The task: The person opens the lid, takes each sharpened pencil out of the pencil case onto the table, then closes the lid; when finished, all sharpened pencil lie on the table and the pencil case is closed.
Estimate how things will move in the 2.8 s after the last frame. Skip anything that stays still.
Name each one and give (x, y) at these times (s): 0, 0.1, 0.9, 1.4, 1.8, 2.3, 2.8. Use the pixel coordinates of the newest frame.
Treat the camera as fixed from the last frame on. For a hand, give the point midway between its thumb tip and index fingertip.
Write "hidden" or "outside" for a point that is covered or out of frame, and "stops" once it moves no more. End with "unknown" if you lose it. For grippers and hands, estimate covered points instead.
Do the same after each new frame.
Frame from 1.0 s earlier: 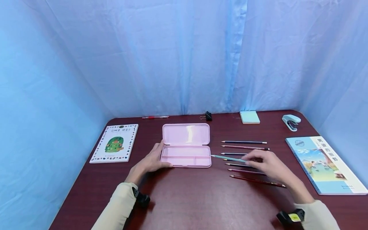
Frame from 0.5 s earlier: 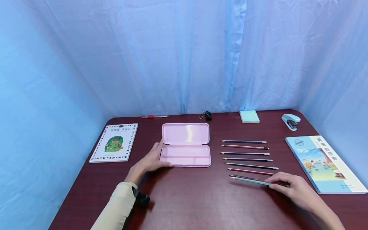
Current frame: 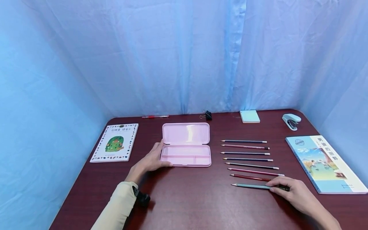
teal pencil: (259, 187) (259, 186) (274, 189) stops
pink pencil case: (186, 146) (186, 146) (186, 146) (186, 146) (186, 146) (185, 147) (186, 155)
right hand: (271, 185) (271, 185) (262, 173) (225, 146) (212, 132) (209, 129) (207, 146)

